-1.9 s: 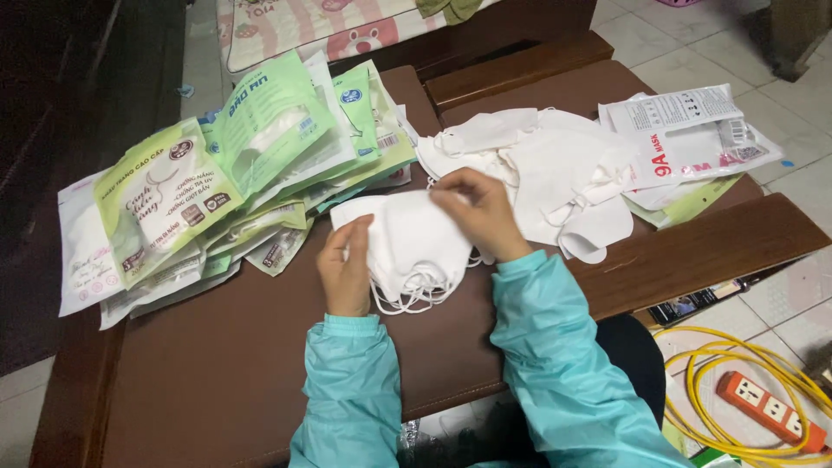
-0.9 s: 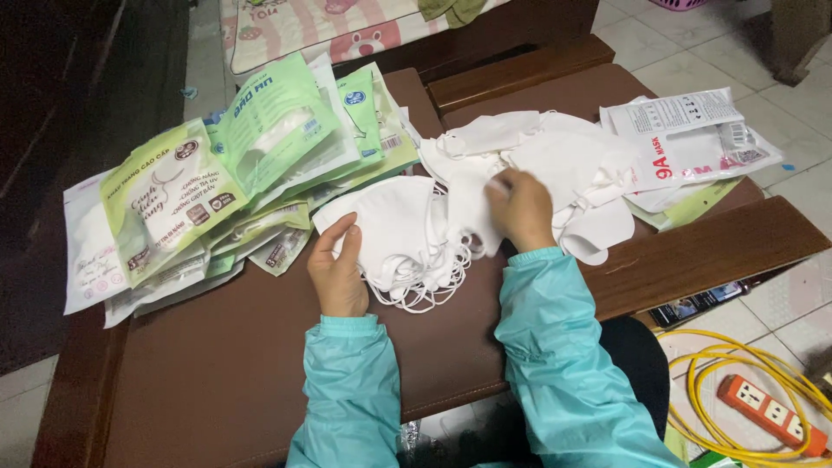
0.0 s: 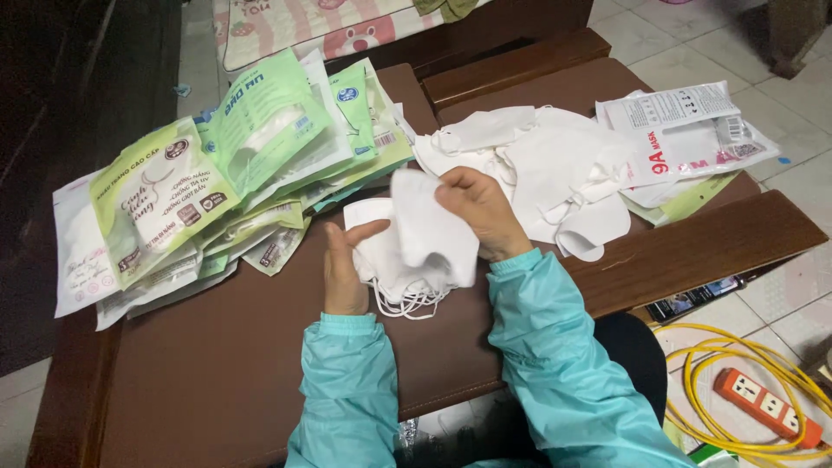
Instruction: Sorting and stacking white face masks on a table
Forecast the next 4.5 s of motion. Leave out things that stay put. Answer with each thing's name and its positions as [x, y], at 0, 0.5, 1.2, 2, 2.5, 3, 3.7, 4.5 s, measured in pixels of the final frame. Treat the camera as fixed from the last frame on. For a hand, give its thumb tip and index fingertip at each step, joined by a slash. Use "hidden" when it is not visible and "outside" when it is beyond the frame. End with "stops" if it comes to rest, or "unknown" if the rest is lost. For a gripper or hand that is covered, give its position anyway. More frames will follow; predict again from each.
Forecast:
stack of white masks with tangled loops: [390, 257] [406, 253] [412, 253] [441, 257] [441, 265] [503, 191] [510, 190] [510, 190]
stack of folded white masks: hidden hidden [497, 174] [366, 237] [370, 231] [367, 231] [392, 243] [393, 242]
white face mask: [432, 231] [410, 242] hidden hidden hidden hidden hidden hidden
left hand: [323, 228]/[387, 226] [381, 227]/[382, 234] [375, 230]/[372, 230] [341, 221]/[346, 225] [344, 213]/[353, 227] [344, 215]/[350, 219] [369, 232]/[355, 212] [368, 223]/[364, 219]
right hand: [436, 193]/[437, 186] [486, 161]/[489, 155] [506, 155]/[537, 143] [440, 187]/[448, 185] [402, 238]/[410, 191] [495, 181]/[532, 143] [417, 204]/[427, 176] [416, 206]/[414, 198]

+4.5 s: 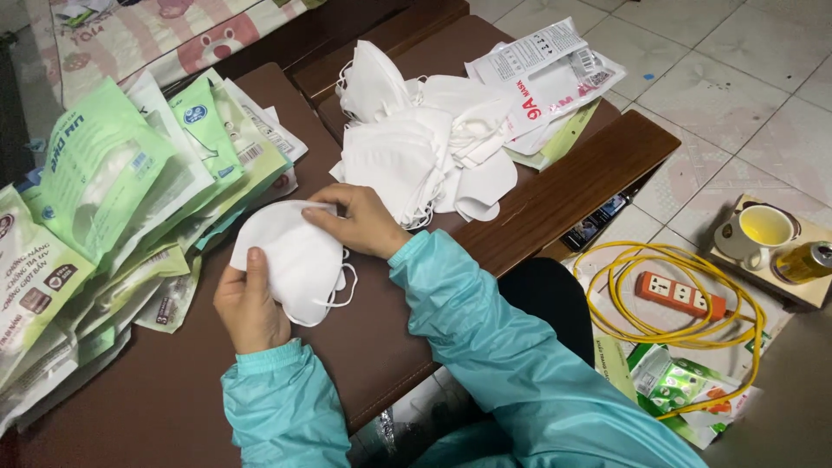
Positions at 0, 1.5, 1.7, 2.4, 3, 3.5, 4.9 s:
white face mask: hidden [379, 169] [326, 191] [310, 264] [294, 269] hidden hidden
white face mask: hidden hidden hidden [381, 169] [317, 203] [305, 267] hidden
left hand: [258, 246]/[255, 242] [262, 251]/[259, 246] [259, 253]/[252, 245] [268, 254]/[255, 237] [240, 250]/[256, 244] [275, 248]/[269, 246] [256, 260]/[247, 242]
right hand: [307, 213]/[304, 205] [387, 163]/[390, 160] [353, 162]/[353, 153] [382, 188]/[389, 149] [328, 188]/[336, 173] [296, 245]/[298, 224] [385, 170]/[388, 160]

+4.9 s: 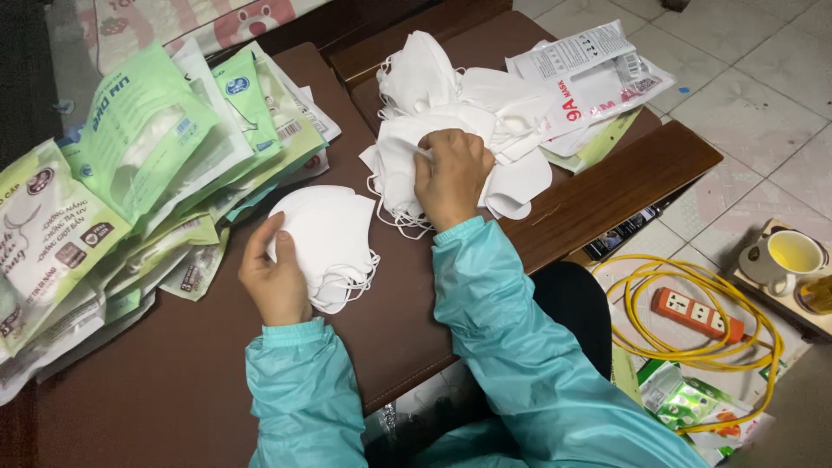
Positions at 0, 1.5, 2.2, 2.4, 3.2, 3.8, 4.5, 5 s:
stack of folded white masks: [325, 244] [337, 251] [343, 249] [341, 249] [339, 248] [338, 248] [343, 253] [335, 250]
white face mask: [416, 153] [338, 246] hidden hidden hidden hidden hidden hidden
white face mask: hidden [383, 160] [340, 234] [339, 232] [337, 233] [339, 235] hidden hidden
white face mask: hidden hidden hidden hidden [425, 154] [420, 149] [342, 236] [336, 237]
left hand: [285, 237]/[279, 218] [294, 234]/[295, 223] [289, 218]/[304, 219] [286, 221]/[296, 220] [302, 220]/[301, 219] [303, 230]/[282, 216] [311, 229]/[305, 227] [303, 231]/[291, 225]
right hand: [420, 159]/[424, 149] [415, 141]/[421, 131] [347, 196]/[347, 182] [356, 194]/[351, 179] [352, 193]/[355, 186] [424, 169]/[431, 150] [347, 205]/[345, 185] [423, 174]/[432, 148]

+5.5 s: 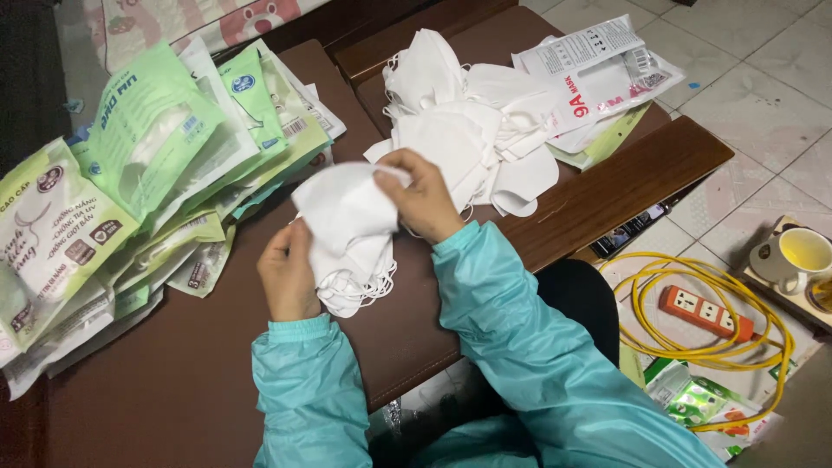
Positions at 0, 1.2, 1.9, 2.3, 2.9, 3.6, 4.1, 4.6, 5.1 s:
stack of folded white masks: [351, 266] [345, 248] [349, 264] [340, 248] [324, 252] [325, 225] [323, 233] [335, 230] [331, 229]
white face mask: [345, 204] [346, 235] hidden hidden hidden hidden hidden hidden hidden
white face mask: [438, 149] [430, 149] [344, 193] [329, 230] hidden hidden hidden hidden hidden
left hand: [299, 222]/[303, 219] [309, 229]/[297, 211] [286, 218]/[309, 220] [305, 229]/[284, 218] [293, 233]/[284, 224] [247, 230]/[285, 221] [260, 238]/[277, 216] [293, 256]/[275, 201] [330, 240]/[287, 208]
right hand: [376, 177]/[376, 164] [438, 170]/[463, 125] [366, 192]/[374, 174] [399, 185]/[375, 147] [352, 238]/[313, 184] [352, 238]/[346, 181] [336, 246]/[323, 183] [336, 238]/[337, 178] [398, 165]/[400, 129]

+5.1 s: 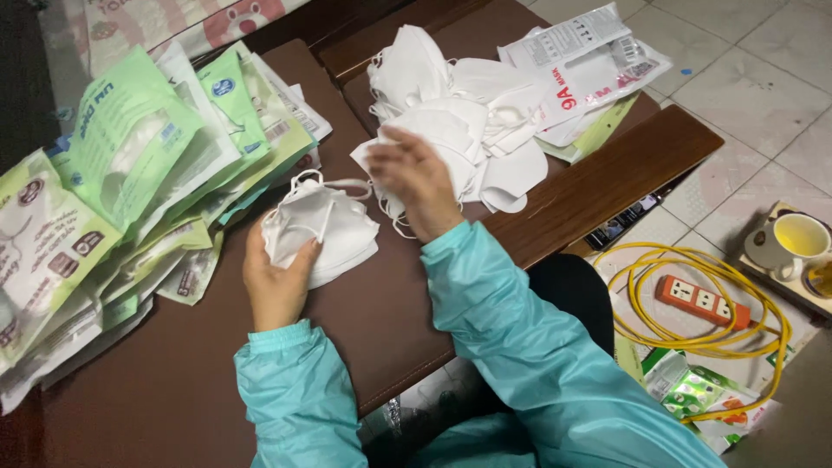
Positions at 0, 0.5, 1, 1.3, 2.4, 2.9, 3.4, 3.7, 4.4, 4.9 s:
stack of folded white masks: [321, 231] [322, 228] [318, 236] [321, 240] [324, 238] [324, 256] [284, 238] stops
left hand: [320, 243]/[275, 212] [329, 248]/[275, 200] [325, 263]/[259, 210] [319, 256]/[295, 230] [335, 253]/[298, 218] [338, 258]/[262, 198] [258, 221]/[262, 218] [267, 219]/[273, 213] [266, 220]/[277, 214] [268, 217]/[284, 208]
right hand: [385, 165]/[386, 128] [346, 238]/[333, 186] [335, 248]/[318, 169] [337, 250]/[320, 178] [340, 242]/[322, 172] [335, 257]/[310, 199] [350, 210]/[340, 159] [343, 221]/[331, 173] [340, 244]/[320, 175] [337, 234]/[330, 155]

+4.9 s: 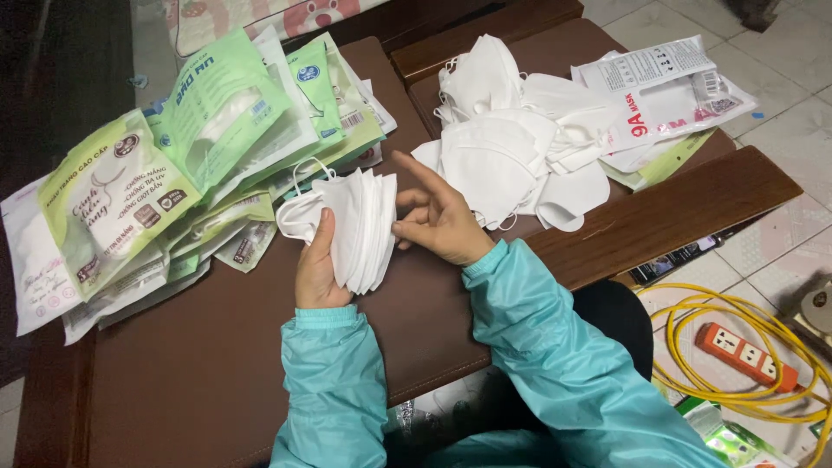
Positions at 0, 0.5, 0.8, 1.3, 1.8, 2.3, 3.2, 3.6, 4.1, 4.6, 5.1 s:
right hand: [393, 230]/[399, 154] [388, 225]/[382, 183] [397, 217]/[386, 198] [387, 220]/[393, 192] [385, 236]/[383, 206] [385, 223]/[387, 180] [396, 205]/[391, 191] [396, 197]/[388, 184] stops

